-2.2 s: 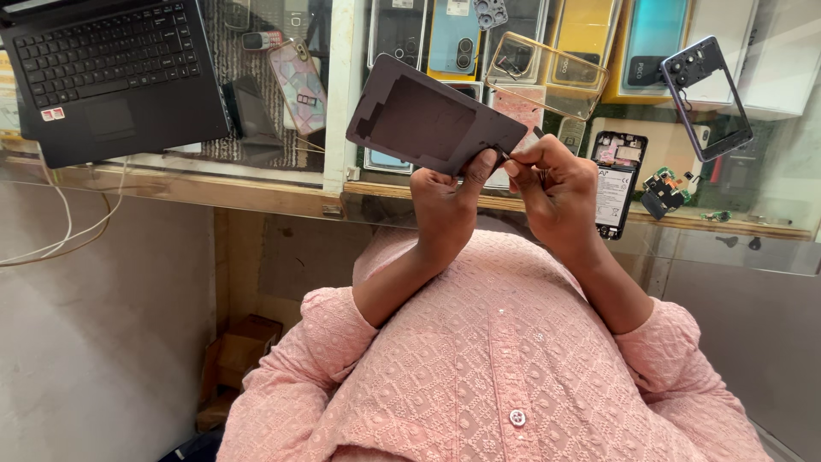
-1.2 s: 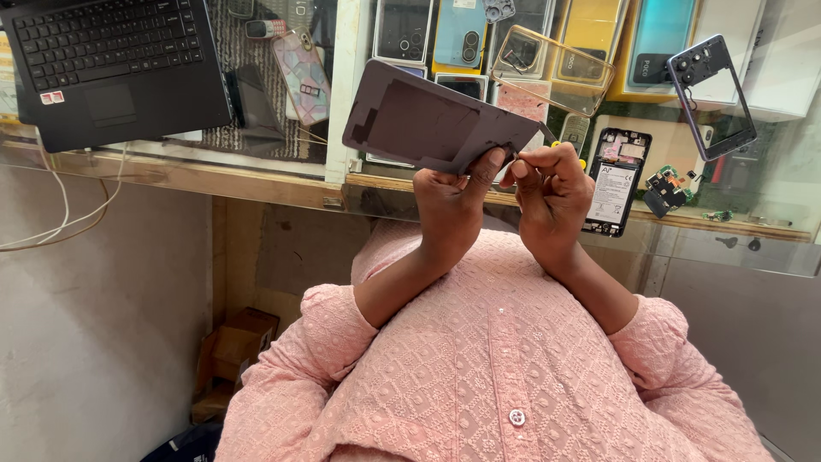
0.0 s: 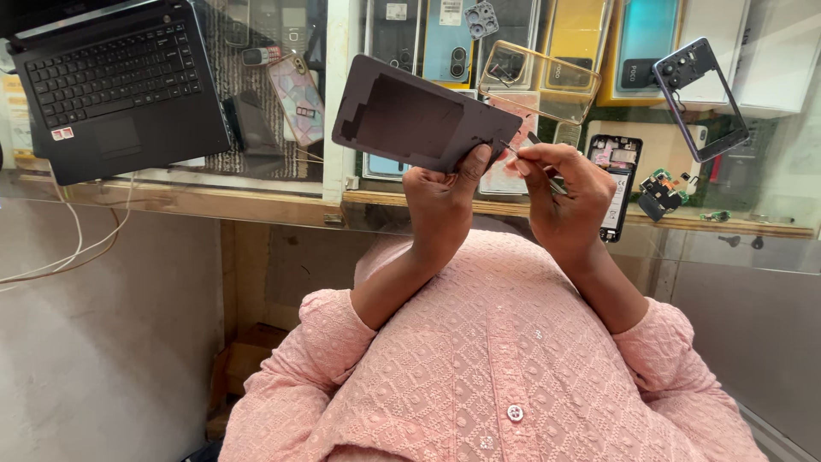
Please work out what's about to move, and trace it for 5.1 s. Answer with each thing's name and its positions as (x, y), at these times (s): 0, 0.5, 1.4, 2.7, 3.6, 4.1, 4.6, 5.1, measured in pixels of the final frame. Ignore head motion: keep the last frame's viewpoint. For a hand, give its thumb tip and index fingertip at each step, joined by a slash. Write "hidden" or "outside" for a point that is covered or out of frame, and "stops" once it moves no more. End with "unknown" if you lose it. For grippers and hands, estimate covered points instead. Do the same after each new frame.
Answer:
thin metal pry tool: (539, 173) (530, 171) (532, 174) (514, 179) (520, 186) (510, 191) (515, 175) (514, 172)
left hand: (484, 152)/(492, 147) (485, 156)/(491, 154) (488, 159)/(493, 157) (485, 166)/(489, 164) (477, 157)/(483, 155) (472, 158)/(483, 165) (474, 156)/(487, 159) (476, 159)/(488, 158)
right hand: (518, 157)/(524, 153) (517, 155)/(514, 151) (518, 161)/(519, 156) (506, 171)/(511, 178) (510, 177)/(518, 177) (505, 180)/(506, 186) (505, 172)/(510, 167) (511, 166)/(511, 154)

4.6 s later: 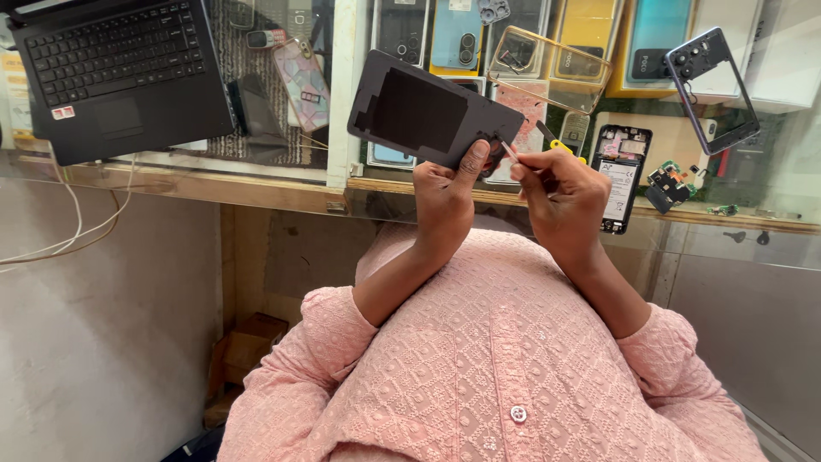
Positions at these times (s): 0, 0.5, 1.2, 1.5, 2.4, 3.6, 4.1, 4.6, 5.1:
thin metal pry tool: (523, 168) (524, 164) (524, 163) (521, 160) (529, 161) (537, 167) (529, 172) (517, 175) (512, 185)
right hand: (514, 164)/(519, 160) (520, 158)/(521, 145) (510, 158)/(511, 153) (511, 158)/(511, 150) (524, 150)/(523, 138) (529, 155)/(529, 144) (518, 164)/(520, 165) (512, 170)/(515, 172) (512, 173)/(505, 184)

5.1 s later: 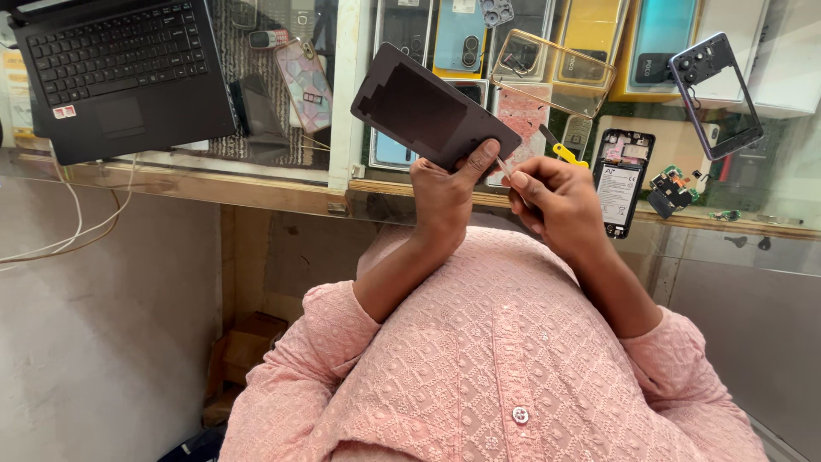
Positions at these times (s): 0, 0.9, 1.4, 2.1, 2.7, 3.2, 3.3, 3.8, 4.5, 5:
blue-grey phone back cover: (434, 112) (432, 106) (438, 108) (442, 110) (443, 108) (456, 107) (463, 105) (415, 150) (434, 145) (434, 144)
thin metal pry tool: (516, 185) (512, 178) (519, 170) (533, 167) (531, 158) (539, 157) (539, 157) (505, 188) (489, 190) (483, 186)
left hand: (494, 147)/(490, 148) (489, 140)/(498, 138) (481, 139)/(503, 140) (487, 148)/(503, 151) (488, 147)/(502, 149) (497, 154)/(516, 148) (498, 157)/(514, 151) (432, 182)/(435, 176) (448, 179)/(448, 173) (449, 177)/(451, 171)
right hand: (515, 173)/(509, 184) (517, 171)/(507, 174) (522, 165)/(518, 161) (521, 165)/(526, 153) (532, 155)/(528, 148) (552, 153)/(531, 144) (555, 156)/(528, 148) (493, 182)/(481, 176) (474, 179)/(462, 174) (476, 175)/(456, 171)

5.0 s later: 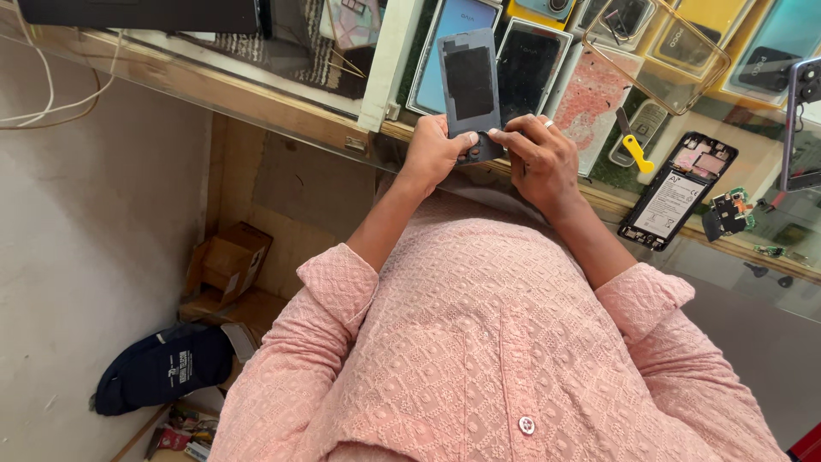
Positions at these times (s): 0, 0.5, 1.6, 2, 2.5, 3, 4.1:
thin metal pry tool: (516, 157) (511, 141) (512, 131) (511, 135) (510, 136) (509, 137) hidden
right hand: (511, 143)/(493, 133) (512, 132)/(496, 125) stops

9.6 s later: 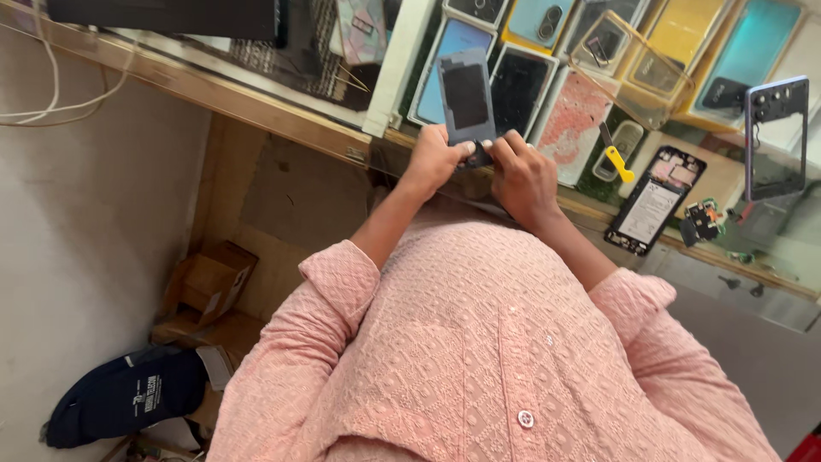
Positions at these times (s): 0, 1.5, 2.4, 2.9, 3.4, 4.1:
blue-grey phone back cover: (467, 105) (514, 247) (460, 107) (460, 109) (459, 112) (458, 104)
thin metal pry tool: hidden (629, 198) (514, 166) (504, 171) hidden hidden
left hand: (479, 143)/(477, 143) (521, 199)/(495, 187) (470, 134)/(478, 144) (473, 138)/(475, 147) (471, 142)/(472, 152) (470, 138)/(475, 143)
right hand: (493, 153)/(497, 156) (608, 183)/(641, 173) (498, 153)/(495, 146) (494, 162)/(489, 152) (507, 181)/(485, 151) (496, 168)/(482, 145)

